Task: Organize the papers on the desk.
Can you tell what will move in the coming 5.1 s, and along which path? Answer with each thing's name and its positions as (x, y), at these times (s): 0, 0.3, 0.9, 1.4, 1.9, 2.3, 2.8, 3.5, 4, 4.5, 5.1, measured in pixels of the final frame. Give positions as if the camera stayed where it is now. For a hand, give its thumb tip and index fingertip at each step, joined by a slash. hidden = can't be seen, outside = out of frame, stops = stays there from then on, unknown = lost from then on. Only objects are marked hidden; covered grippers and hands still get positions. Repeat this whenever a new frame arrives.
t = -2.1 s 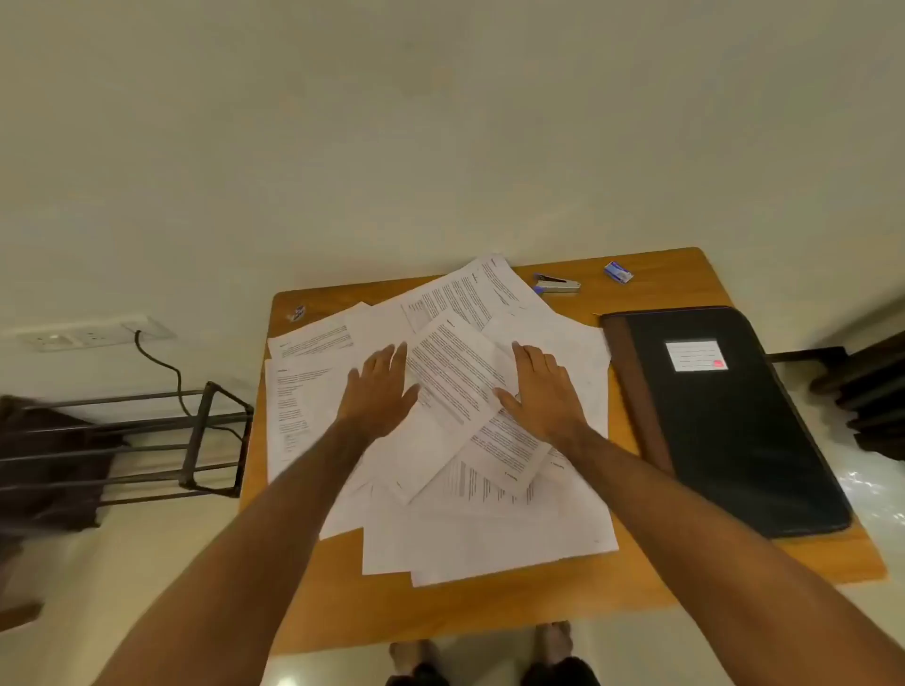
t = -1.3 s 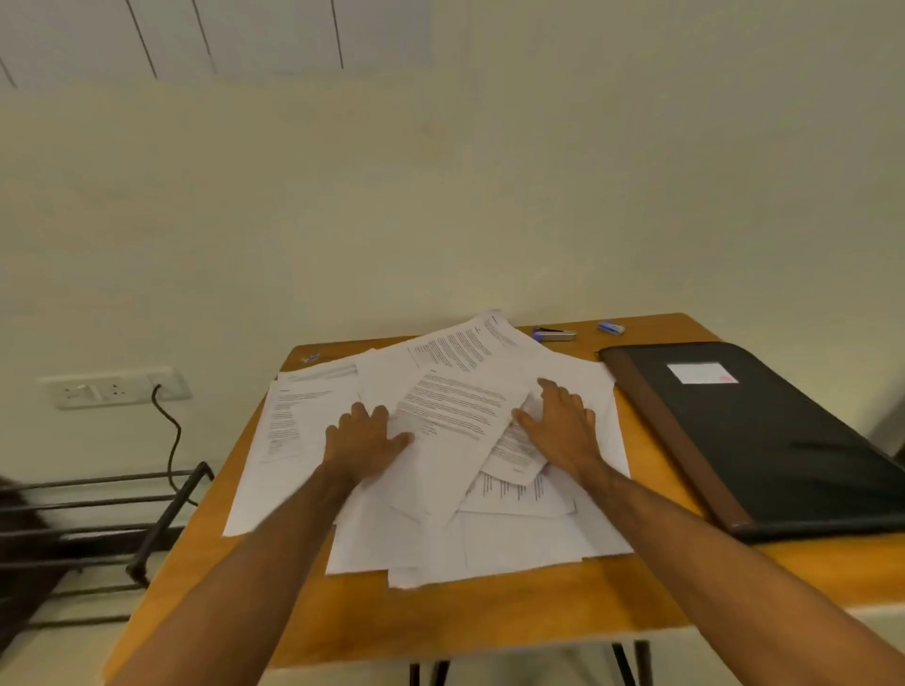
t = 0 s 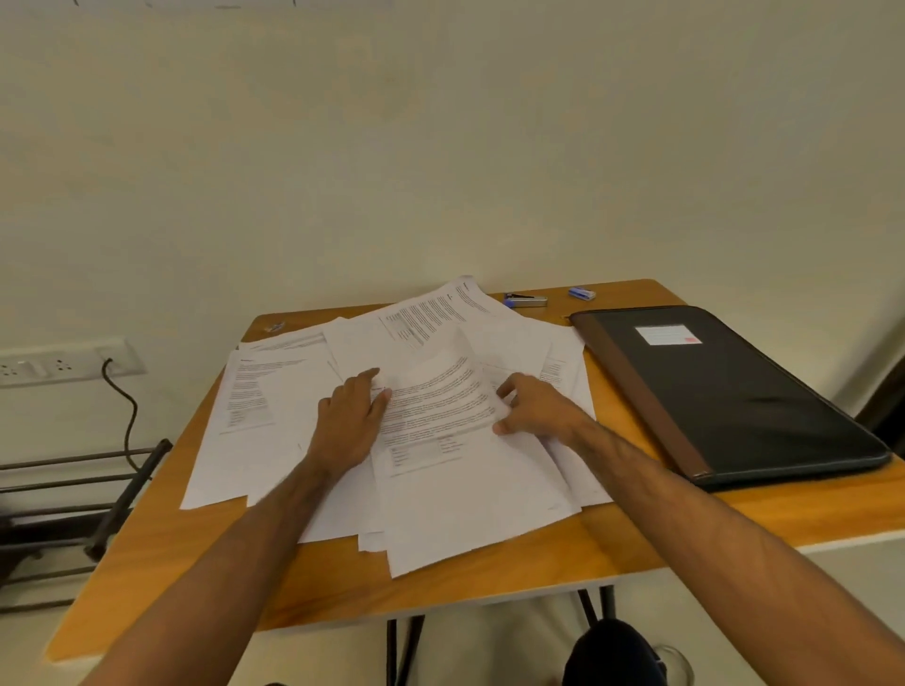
printed white sheet: (460, 453) (560, 346) (595, 404) (595, 404) (595, 404) hidden hidden hidden hidden hidden hidden
printed white sheet: hidden (447, 401) (437, 359) (385, 247) (428, 295) (554, 403) (580, 402) stops
printed white sheet: hidden hidden hidden hidden hidden hidden hidden (428, 358) (462, 311) (541, 300) (436, 399)
printed white sheet: hidden hidden hidden hidden hidden (371, 410) (371, 410) (377, 446) (380, 431) (355, 372) (266, 434)
printed white sheet: hidden hidden hidden hidden hidden (391, 334) (397, 345) (255, 415) stops
left hand: (384, 389)/(376, 370) (412, 410)/(373, 382) (353, 333)/(354, 329) (296, 213)/(274, 178) (327, 248)/(319, 230) (356, 398)/(350, 383) (384, 392)/(382, 376) (447, 428)/(460, 411) (380, 367)/(378, 356) (345, 355)/(344, 341) (376, 379)/(365, 366)
right hand: (498, 426)/(506, 395) (612, 338)/(615, 320) (489, 380)/(490, 330) (424, 194)/(425, 196) (477, 239)/(473, 232) (578, 355)/(585, 317) (476, 392)/(485, 372) (449, 378)/(466, 356) (499, 336)/(494, 323) (575, 323)/(584, 312) (473, 379)/(477, 355)

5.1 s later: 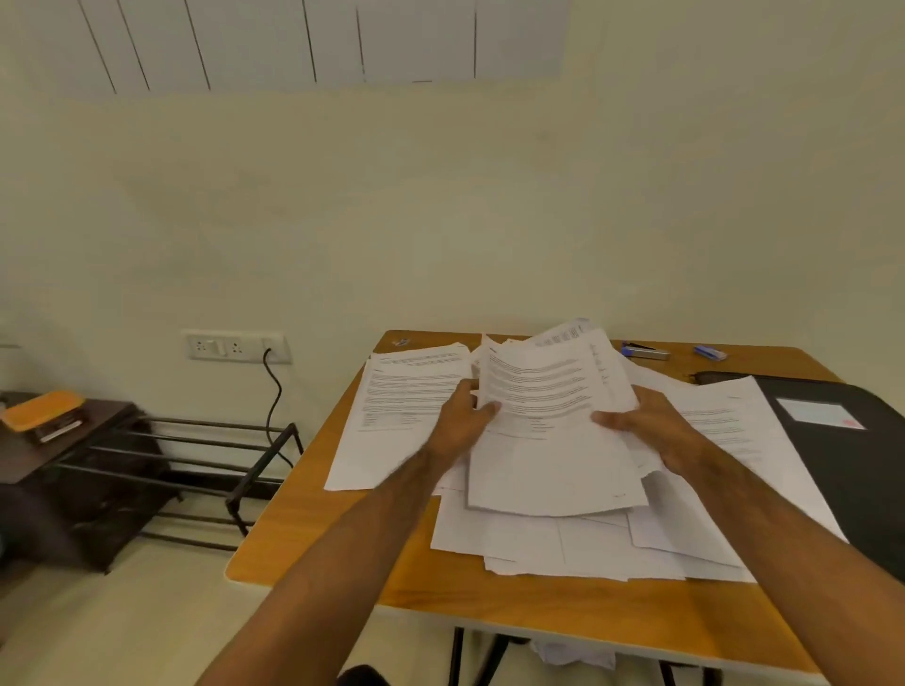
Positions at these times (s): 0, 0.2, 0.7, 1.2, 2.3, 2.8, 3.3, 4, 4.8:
printed white sheet: (552, 431) (558, 433) (554, 422) (546, 410) (594, 420) (694, 428) (737, 422) stops
printed white sheet: (481, 424) (448, 427) (448, 427) (448, 427) (448, 427) (582, 420) (628, 417) (621, 434) hidden
printed white sheet: (396, 417) (407, 423) (397, 412) (376, 367) (391, 415) (349, 422) stops
printed white sheet: hidden hidden hidden hidden hidden hidden (586, 476) (558, 343) (564, 385)
left hand: (498, 403)/(487, 389) (410, 403)/(393, 390) (374, 416)/(357, 398) (344, 376)/(341, 366) (429, 441)/(420, 431) (531, 494)/(524, 429) (545, 474)/(536, 462) (473, 286)/(466, 295) (491, 296)/(486, 299)
right hand: (592, 419)/(596, 397) (594, 431)/(622, 396) (500, 449)/(506, 421) (476, 368)/(470, 383) (526, 449)/(533, 437) (570, 479)/(562, 452) (599, 443)/(606, 431) (678, 325)/(683, 348) (597, 366)/(584, 335)

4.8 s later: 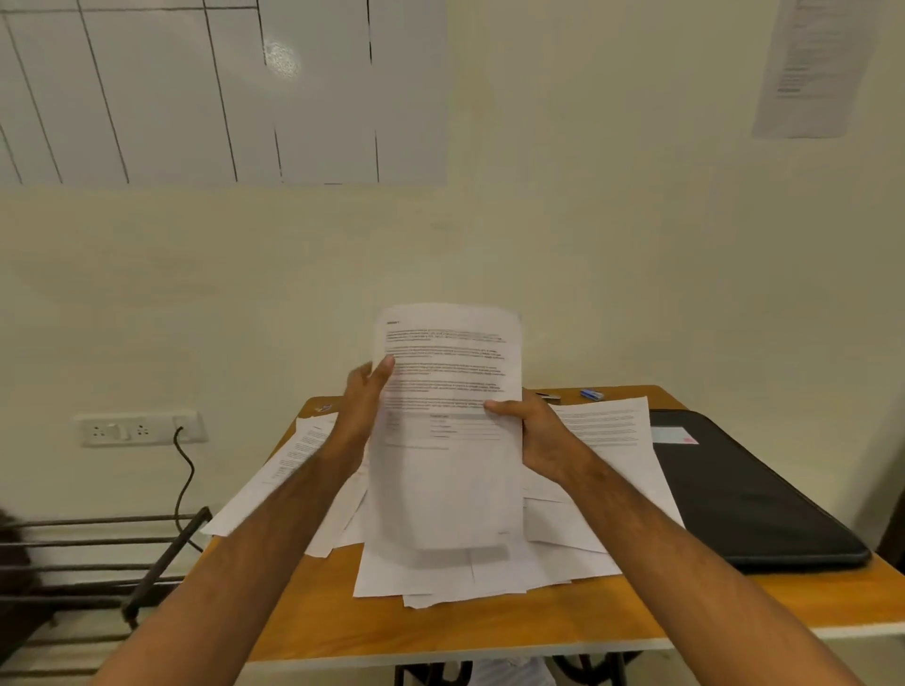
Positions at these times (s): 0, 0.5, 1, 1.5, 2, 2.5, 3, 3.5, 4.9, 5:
printed white sheet: (601, 446) (601, 446) (601, 446) (578, 451) (552, 431) (554, 417) (541, 461) (495, 469) (495, 469) (513, 453)
printed white sheet: (445, 424) (421, 431) (360, 478) (366, 482) (355, 497) stops
printed white sheet: hidden hidden hidden hidden (494, 460) (491, 450) (391, 431) (324, 393) (348, 500) (360, 489)
left hand: (393, 360)/(391, 362) (398, 395)/(397, 381) (334, 481)/(327, 448) (349, 475)/(330, 446) (468, 482)/(452, 460) (445, 444)/(449, 428) (322, 378)/(338, 370) (259, 291)/(264, 280) (329, 480)/(327, 471) (367, 466)/(367, 461)
right hand: (482, 410)/(473, 386) (477, 417)/(474, 395) (485, 497)/(501, 469) (499, 487)/(500, 473) (562, 453)/(568, 442) (561, 442)/(575, 429) (455, 481)/(464, 473) (363, 334)/(376, 348) (475, 471)/(495, 448) (479, 480)/(509, 453)

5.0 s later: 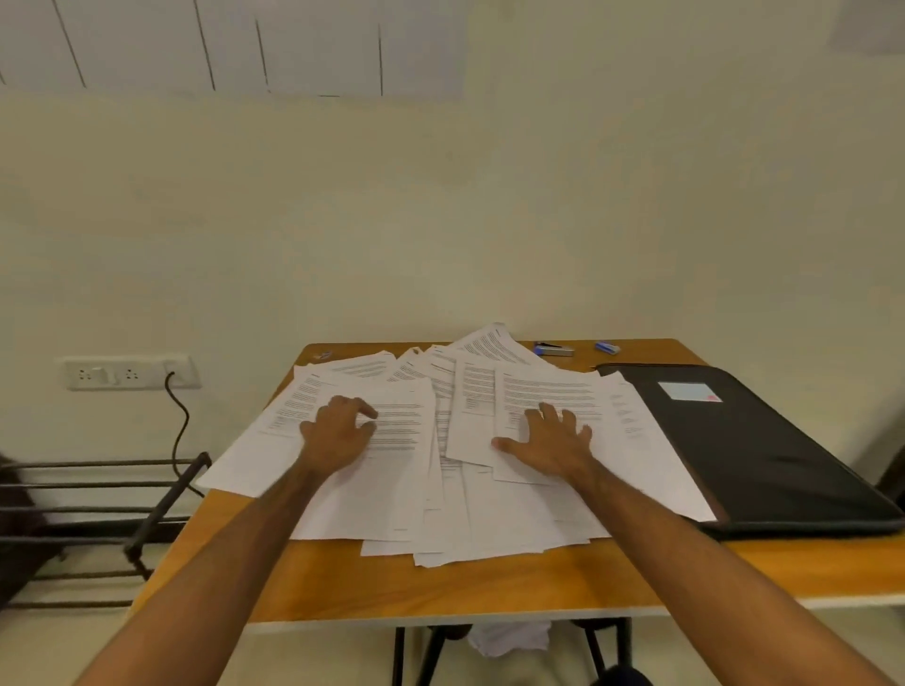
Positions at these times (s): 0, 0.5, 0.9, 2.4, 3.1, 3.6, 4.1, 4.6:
printed white sheet: (554, 417) (551, 416) (519, 397) (421, 422) stops
left hand: (375, 420)/(374, 414) (483, 414)/(459, 390) (444, 401)/(441, 392) (510, 435)/(491, 410) (520, 418)/(514, 417) (490, 367)/(482, 353) (500, 466)/(493, 447) (486, 482)/(488, 440)
right hand: (494, 437)/(525, 409) (511, 433)/(520, 411) (545, 437)/(551, 416) (599, 410)/(607, 401) (549, 459)/(559, 437) (612, 397)/(615, 382) (626, 410)/(627, 408) (564, 442)/(569, 423)

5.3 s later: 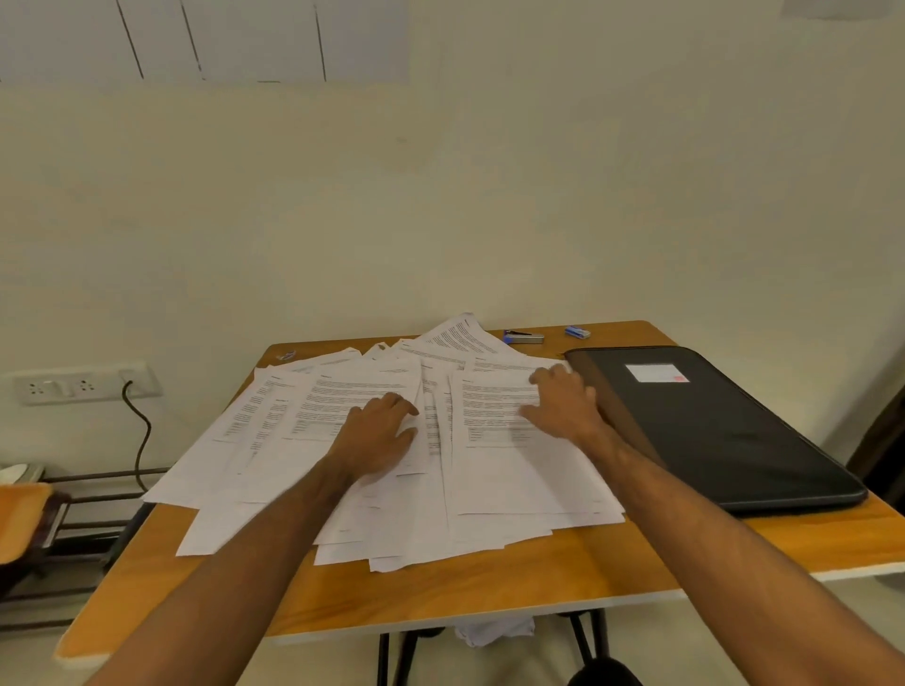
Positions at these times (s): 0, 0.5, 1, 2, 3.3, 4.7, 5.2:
printed white sheet: (346, 424) (339, 437) (339, 437) (339, 437) (385, 431) hidden hidden
printed white sheet: (205, 453) (205, 453) (205, 453) (205, 453) (205, 453) (205, 453) (229, 436)
printed white sheet: (238, 488) (238, 488) (238, 488) (238, 488) (238, 488) (271, 489) (250, 482)
printed sheet with bold title: (436, 361) (429, 356) (406, 332) (425, 264) (506, 404) (420, 451) (418, 455)
left hand: (415, 427)/(415, 411) (419, 402)/(416, 382) (407, 395)/(404, 374) (329, 159)/(345, 168) (376, 430)/(378, 430) (283, 433)/(272, 424) (233, 437)/(210, 428)
right hand: (517, 407)/(531, 381) (445, 356)/(457, 351) (448, 316)/(451, 313) (508, 62)/(480, 98) (530, 375)/(526, 371) (449, 401)/(447, 390) (442, 412)/(437, 401)

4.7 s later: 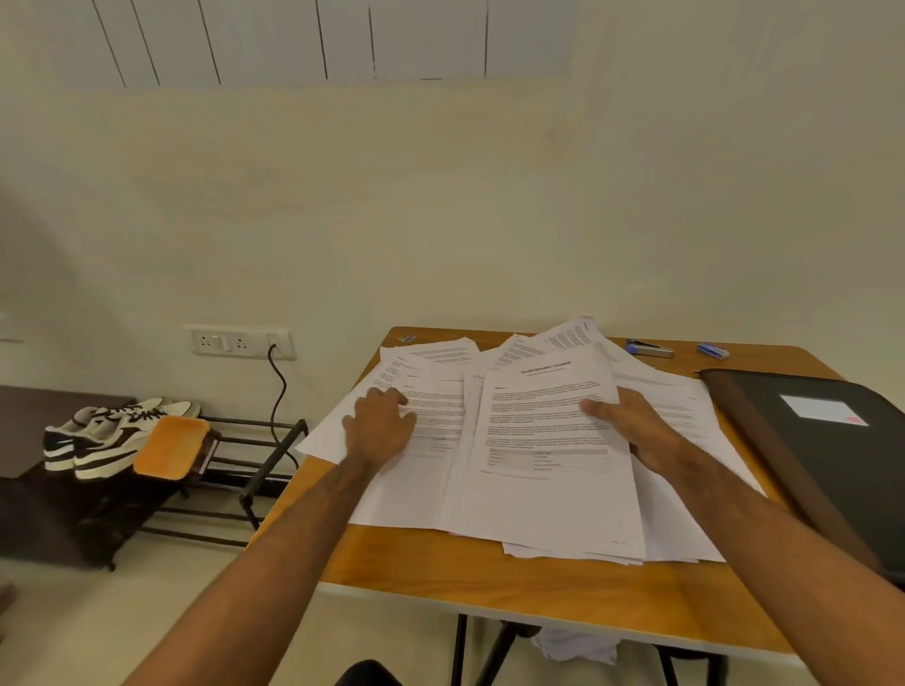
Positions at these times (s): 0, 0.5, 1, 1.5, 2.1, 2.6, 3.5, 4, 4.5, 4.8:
printed white sheet: (337, 421) (364, 406) (364, 373) (422, 309) (480, 361) (484, 379) hidden hidden hidden hidden
printed white sheet: (413, 460) (400, 450) (400, 450) (400, 450) (400, 450) (400, 450) (416, 465) (411, 431) (415, 444) (426, 455)
printed sheet with bold title: (549, 450) (545, 455) (540, 451) (552, 355) (573, 383) (573, 389) (574, 415) (559, 428) (556, 425) (522, 417)
left hand: (415, 410)/(404, 400) (368, 407)/(349, 395) (306, 358)/(312, 362) (378, 325)/(380, 315) (475, 388)/(472, 370) (497, 402)/(496, 379) (433, 418)/(419, 387) (400, 425)/(389, 400) (423, 426)/(406, 399) (431, 400)/(434, 413)
right hand: (580, 405)/(576, 393) (567, 415)/(560, 402) (567, 408)/(563, 395) (601, 318)/(588, 315) (627, 339)/(622, 333) (623, 343)/(618, 334) (596, 408)/(595, 391) (590, 432)/(589, 415) (590, 423)/(590, 409) (557, 411)/(553, 394)

